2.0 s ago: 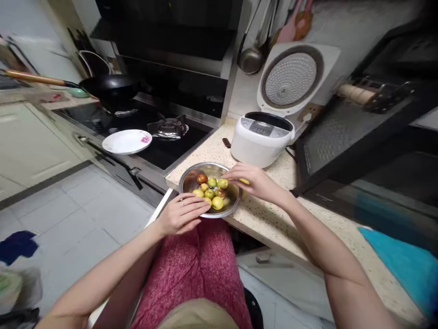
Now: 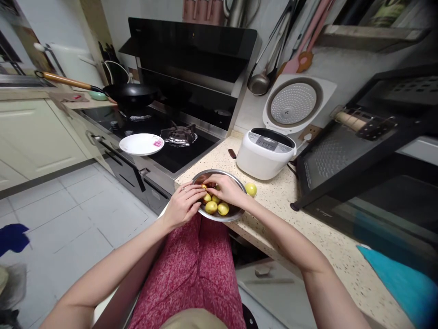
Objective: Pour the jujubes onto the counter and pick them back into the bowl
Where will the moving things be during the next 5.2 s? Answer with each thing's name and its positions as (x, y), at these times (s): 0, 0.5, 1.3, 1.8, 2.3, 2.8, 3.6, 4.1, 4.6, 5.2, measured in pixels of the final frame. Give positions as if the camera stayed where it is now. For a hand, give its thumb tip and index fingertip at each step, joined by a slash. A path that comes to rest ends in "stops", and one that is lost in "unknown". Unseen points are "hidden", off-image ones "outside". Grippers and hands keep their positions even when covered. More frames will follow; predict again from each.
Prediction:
large pale yellow oval jujube: (251, 189) (251, 189) (252, 191) (252, 187) (225, 190) (229, 188) stops
large pale yellow round jujube: (248, 200) (248, 200) (248, 200) (248, 200) (248, 200) (248, 200) (257, 188) (232, 197) (220, 198) (228, 189)
left hand: (201, 203)/(209, 194) (205, 202)/(209, 190) (213, 215)/(224, 199) (205, 219)/(220, 209) (205, 217)/(219, 209) (204, 215)/(217, 208) (210, 215)/(218, 212) (219, 226)/(222, 222) (212, 217)/(219, 210) (209, 208)/(217, 198)
right hand: (207, 189)/(202, 187) (251, 180)/(243, 179) (253, 196)/(247, 187) (252, 191)/(249, 181) (225, 198)/(218, 184) (250, 191)/(246, 182) (253, 193)/(256, 182) (229, 208)/(228, 191) (222, 207)/(215, 189) (246, 187)/(248, 196)

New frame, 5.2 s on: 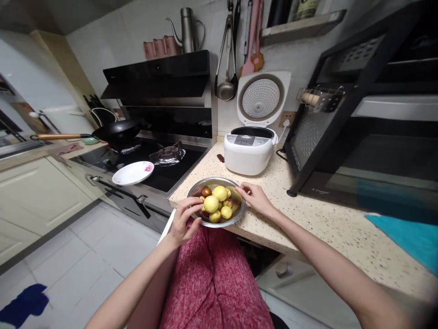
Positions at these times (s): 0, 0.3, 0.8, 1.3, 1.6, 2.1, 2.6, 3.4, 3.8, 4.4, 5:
stainless steel bowl: (217, 202) (218, 202) (228, 187) (231, 178) (238, 179) (251, 182) (265, 183) (282, 181) (280, 176) (246, 228) (248, 226)
left hand: (199, 218)/(203, 206) (220, 218)/(218, 189) (231, 206)/(226, 172) (230, 201)/(219, 167) (230, 201)/(221, 168) (232, 209)/(228, 175) (232, 207)/(230, 177) (233, 207)/(229, 177) (230, 215)/(224, 180) (216, 246)/(220, 210) (227, 255)/(238, 234)
right hand: (235, 188)/(241, 196) (233, 194)/(242, 203) (242, 180)/(248, 185) (242, 167)/(252, 174) (251, 166)/(260, 172) (263, 167)/(273, 173) (278, 168)/(287, 175) (296, 165)/(304, 173) (307, 168)/(325, 182) (268, 214)/(268, 218) (267, 187)/(273, 192)

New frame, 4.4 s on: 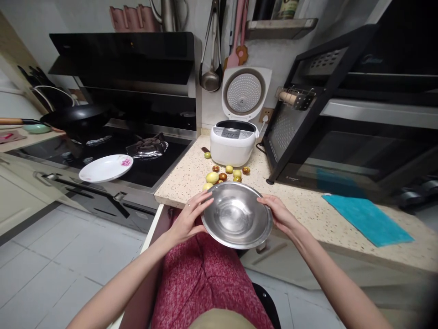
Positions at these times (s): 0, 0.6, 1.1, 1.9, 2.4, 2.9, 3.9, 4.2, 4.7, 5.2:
small yellow speckled jujube: (246, 170) (246, 170) (246, 174) (239, 201) (240, 201) (236, 199) stops
small green jujube: (207, 155) (207, 155) (207, 155) (207, 155) (207, 155) (207, 155) (208, 160) (220, 183) (227, 197) (229, 194)
left hand: (210, 234)/(213, 200) (221, 241)/(229, 220) (226, 240)/(234, 237) (227, 232)/(234, 231) (226, 231)/(234, 231) (224, 227)/(234, 228) (224, 227)/(231, 226) (222, 225)/(229, 226) (220, 225)/(227, 225) (219, 223)/(225, 222)
right hand: (254, 200)/(254, 204) (252, 177)/(256, 181) (246, 178)/(241, 174) (243, 207)/(236, 203) (242, 204)/(237, 201) (219, 166)/(211, 163) (210, 164)/(204, 160) (225, 190)/(219, 183) (230, 205)/(223, 201) (232, 190)/(227, 188)

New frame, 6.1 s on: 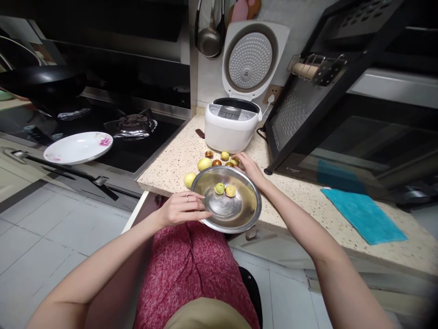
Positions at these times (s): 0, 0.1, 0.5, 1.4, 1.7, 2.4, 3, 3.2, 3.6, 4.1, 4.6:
yellow-green jujube: (235, 161) (235, 161) (240, 157) (226, 194) (226, 199) (219, 205) stops
yellow and brown jujube: (229, 164) (229, 164) (229, 164) (229, 164) (229, 164) (229, 164) (231, 165) (237, 160) (233, 177) (232, 198) (231, 198)
right hand: (233, 166)/(229, 160) (233, 167)/(229, 160) (238, 162)/(235, 154) (229, 202)/(219, 196) (228, 205)/(220, 204) (239, 163)/(233, 159) (232, 170)/(225, 165) (235, 166)/(230, 159) (237, 183)/(229, 176) (235, 202)/(227, 200) (235, 203)/(228, 199)

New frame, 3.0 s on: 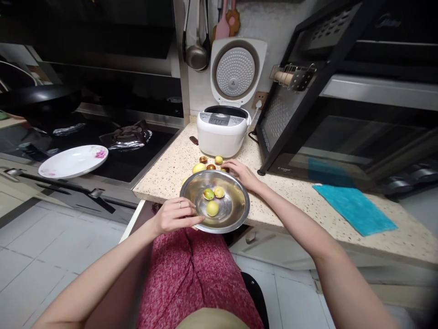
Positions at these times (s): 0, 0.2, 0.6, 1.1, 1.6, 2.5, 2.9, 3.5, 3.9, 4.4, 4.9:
yellow and brown jujube: (224, 169) (230, 164) (225, 180) (226, 200) stops
right hand: (226, 173)/(219, 169) (228, 170)/(223, 163) (229, 185)/(221, 179) (230, 204)/(221, 203) (229, 205)/(223, 201) (231, 204)/(222, 204) (226, 192)/(223, 194) (221, 169)/(213, 160) (221, 167)/(216, 162) (222, 167)/(217, 163) (225, 169)/(221, 160)

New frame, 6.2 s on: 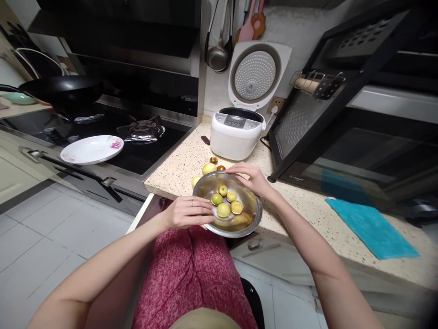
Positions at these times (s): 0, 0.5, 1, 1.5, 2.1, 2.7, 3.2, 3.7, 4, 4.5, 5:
stainless steel bowl: (227, 204) (227, 204) (227, 205) (227, 205) (228, 206) (227, 206) (227, 205) (227, 205) (226, 204) (226, 204) (237, 217)
small dark red mottled jujube: (214, 160) (214, 160) (214, 160) (214, 160) (214, 160) (214, 160) (213, 160) (222, 156) (216, 183) (213, 192) (221, 202)
glossy red-brown jujube: (221, 168) (221, 168) (220, 168) (226, 166) (226, 197) (223, 202) stops
left hand: (208, 222)/(215, 220) (208, 222)/(214, 221) (207, 222)/(214, 221) (208, 222)/(213, 221) (211, 222)/(213, 222) (210, 223)/(214, 222) (209, 223)/(213, 222) (209, 224)/(214, 222) (208, 223)/(213, 222) (207, 222)/(214, 222) (217, 238)/(221, 239)
right hand: (233, 175)/(224, 173) (230, 168)/(224, 164) (222, 171)/(216, 165) (226, 171)/(223, 165) (231, 200)/(222, 198) (232, 196)/(225, 200) (220, 162)/(212, 155) (221, 160)/(217, 155) (217, 189)/(209, 182) (216, 196)/(209, 194) (226, 193)/(218, 188)

